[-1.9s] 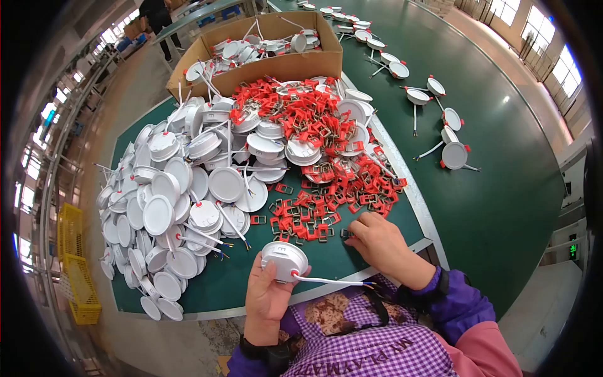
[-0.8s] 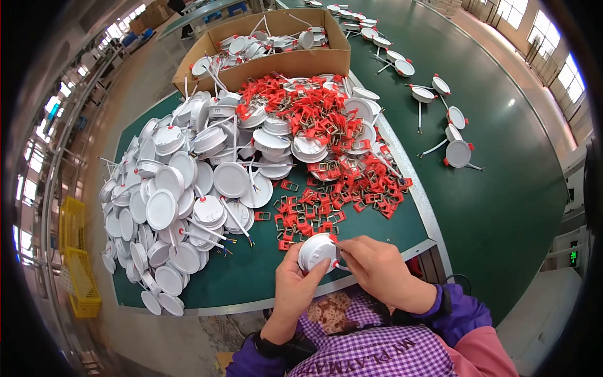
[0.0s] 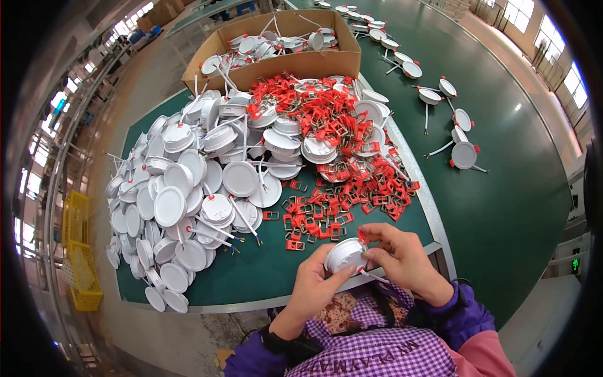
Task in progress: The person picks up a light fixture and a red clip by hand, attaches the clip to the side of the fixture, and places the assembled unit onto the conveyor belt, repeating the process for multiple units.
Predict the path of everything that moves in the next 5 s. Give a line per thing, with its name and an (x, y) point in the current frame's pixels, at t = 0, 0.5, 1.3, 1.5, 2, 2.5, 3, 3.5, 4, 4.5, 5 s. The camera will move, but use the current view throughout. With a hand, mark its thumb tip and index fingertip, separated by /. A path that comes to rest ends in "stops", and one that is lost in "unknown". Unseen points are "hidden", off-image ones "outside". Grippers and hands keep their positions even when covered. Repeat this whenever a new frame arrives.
white round light fixture: (346, 257) (501, 163) stops
white round light fixture: (240, 178) (241, 183) (249, 194) (239, 206) (326, 243) (331, 239) (335, 240) (331, 257) (310, 259) (311, 259) (329, 254)
red spring clip: hidden hidden (333, 237) (338, 237) (367, 217) (352, 228) (351, 227) (351, 245) (328, 246) hidden hidden
red spring clip: hidden hidden hidden hidden hidden hidden hidden hidden hidden (358, 221) (347, 239)
left hand: (355, 267)/(351, 246) (250, 189)/(238, 162) (263, 199)/(239, 169) (253, 211)/(225, 185) (325, 248)/(319, 230) (329, 247)/(318, 231) (337, 250)/(325, 234) (331, 268)/(321, 249) (313, 268)/(303, 248) (299, 259)/(298, 242) (333, 261)/(323, 243)
right hand: (367, 253)/(363, 231) (442, 189)/(445, 170) (338, 249)/(337, 231) (345, 245)/(347, 234) (368, 224)/(369, 217) (357, 244)/(358, 230) (356, 245)/(359, 236) (352, 262)/(355, 243) (347, 255)/(349, 237) (365, 242)/(363, 234) (358, 248)/(358, 238)

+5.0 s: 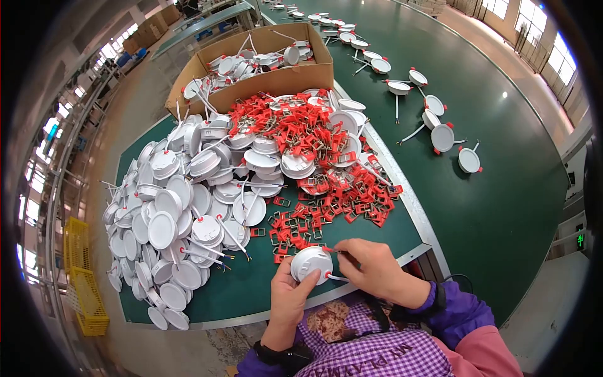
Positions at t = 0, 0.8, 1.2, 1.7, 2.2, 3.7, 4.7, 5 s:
white round light fixture: (312, 266) (307, 269) (312, 272) (446, 159) (435, 143) stops
white round light fixture: (249, 208) (249, 208) (249, 208) (249, 208) (257, 215) (309, 252) (332, 280) (290, 285)
red spring clip: (329, 250) (332, 250) (348, 250) hidden hidden hidden hidden hidden
red spring clip: hidden (315, 248) (315, 248) (315, 248) (324, 244) (326, 234) (341, 258) (286, 265)
left hand: (317, 271)/(308, 255) (328, 276)/(320, 258) (340, 280)/(335, 259) (255, 222)/(234, 191) (263, 225)/(235, 194) (322, 260)/(312, 242) (340, 288)/(334, 266) (299, 290)/(286, 257)
right hand: (340, 258)/(340, 248) (343, 263)/(342, 247) (354, 266)/(348, 240) (445, 179)/(450, 160) (339, 258)/(335, 252) (346, 257)/(336, 243) (346, 271)/(342, 251) (326, 245)/(320, 232)

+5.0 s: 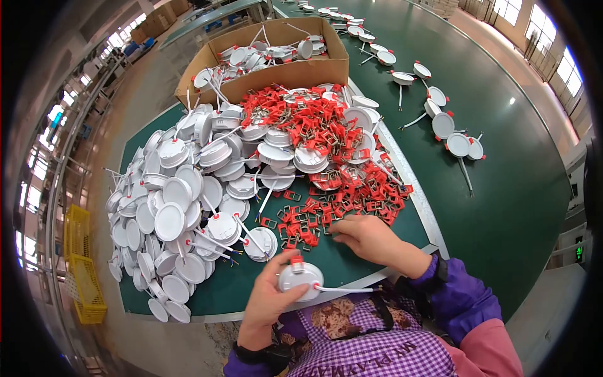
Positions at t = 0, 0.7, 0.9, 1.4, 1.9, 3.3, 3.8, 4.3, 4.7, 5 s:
white round light fixture: (301, 281) (311, 254) (319, 258) (320, 254) (320, 253) (461, 156) stops
white round light fixture: (261, 244) (261, 244) (261, 244) (261, 244) (261, 244) (264, 235) (293, 245) (311, 242) (322, 253) (322, 255)
red spring clip: (329, 229) (335, 236) (337, 239) (335, 239) (335, 237) hidden hidden hidden hidden hidden
red spring clip: hidden hidden hidden hidden hidden (313, 235) (345, 235) (355, 231) (352, 231) (340, 242)
left hand: (308, 287)/(296, 252) (307, 256)/(295, 247) (321, 265)/(309, 255) (327, 261)/(313, 249) (328, 262)/(317, 247) (280, 249)/(264, 227) (292, 261)/(274, 246) (286, 233)/(293, 235) (326, 257)/(304, 233) (333, 261)/(315, 241)
right hand: (336, 241)/(330, 229) (339, 256)/(336, 246) (350, 244)/(348, 234) (346, 258)/(343, 246) (346, 258)/(342, 247) (327, 240)/(318, 229) (349, 244)/(354, 239) (360, 238)/(361, 231) (356, 237)/(358, 232) (350, 252)/(349, 242)

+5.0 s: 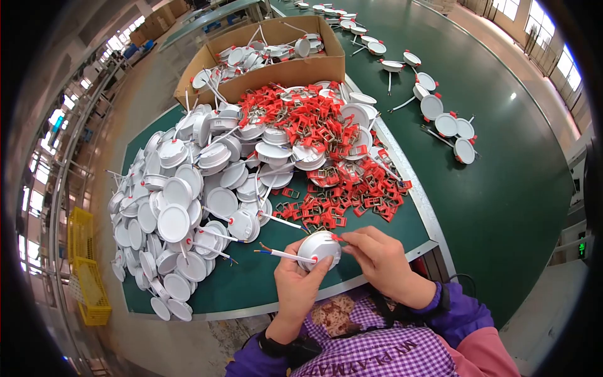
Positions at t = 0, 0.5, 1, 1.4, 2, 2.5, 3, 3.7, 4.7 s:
white round light fixture: (319, 252) (323, 253) (329, 263) (322, 279) (284, 274) (288, 270) (294, 270) (298, 255) (338, 257)
red spring clip: (337, 238) (338, 237) (349, 247) (341, 265) hidden hidden hidden hidden hidden
red spring clip: hidden hidden hidden hidden hidden hidden (313, 235) (316, 240) (359, 238)
left hand: (331, 257)/(313, 238) (335, 257)/(321, 243) (338, 271)/(333, 251) (329, 286)/(325, 267) (278, 276)/(276, 261) (273, 264)/(283, 252) (297, 272)/(289, 254) (317, 257)/(307, 244) (355, 267)/(349, 247)
right hand: (347, 248)/(346, 238) (345, 256)/(344, 246) (352, 263)/(353, 240) (341, 282)/(337, 256) (335, 242)/(328, 234) (345, 234)/(337, 226) (328, 241)/(323, 234) (327, 259)/(323, 245) (362, 255)/(358, 229)

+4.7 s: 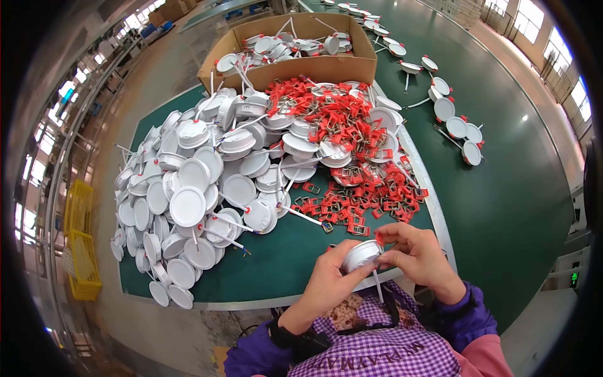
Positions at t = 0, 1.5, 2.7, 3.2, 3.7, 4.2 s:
white round light fixture: (361, 256) (485, 163) stops
white round light fixture: (259, 216) (292, 238) (337, 249) (355, 262) (292, 242) (289, 250)
red spring clip: hidden (377, 241) (354, 234) (373, 246) hidden hidden
left hand: (375, 267)/(370, 247) (285, 235)/(279, 227) (347, 254)/(337, 238) (362, 271)/(360, 256) (295, 257)/(280, 235) (280, 253)/(278, 236)
right hand: (382, 256)/(379, 231) (380, 244)/(381, 235) (362, 250)/(362, 242) (376, 262)/(374, 241) (364, 252)/(362, 241) (349, 265)/(343, 257)

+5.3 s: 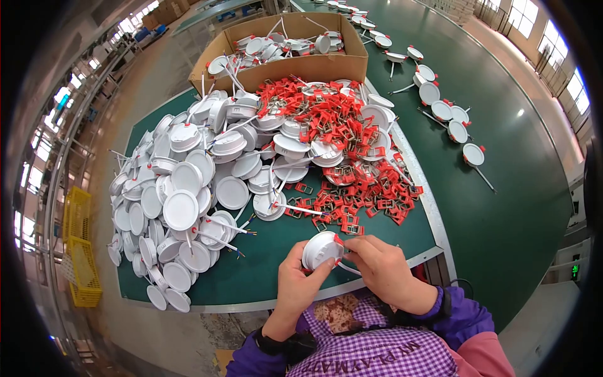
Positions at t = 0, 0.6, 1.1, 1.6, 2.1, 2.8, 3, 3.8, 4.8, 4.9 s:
white round light fixture: (322, 252) (328, 255) (337, 258) (449, 180) (494, 178) stops
white round light fixture: (269, 205) (269, 205) (269, 205) (269, 205) (273, 207) (294, 247) (318, 256) (322, 255) (328, 244) (327, 243)
red spring clip: (338, 240) (342, 240) (357, 239) (468, 176) hidden hidden hidden hidden hidden hidden
red spring clip: hidden hidden hidden (332, 247) (332, 248) (358, 233) (360, 228) (343, 244) (350, 254) hidden
left hand: (332, 258)/(324, 245) (337, 261)/(328, 245) (345, 269)/(339, 247) (279, 231)/(268, 215) (283, 220)/(268, 204) (302, 255)/(276, 224) (335, 276)/(313, 237) (337, 270)/(328, 242) (335, 263)/(304, 228) (320, 260)/(301, 231)
right hand: (349, 257)/(348, 245) (351, 256)/(351, 248) (361, 258)/(360, 230) (462, 186)/(468, 169) (351, 253)/(340, 244) (360, 238)/(363, 233) (365, 232)/(367, 229) (349, 260)/(353, 253) (354, 260)/(351, 255) (355, 255)/(353, 249)

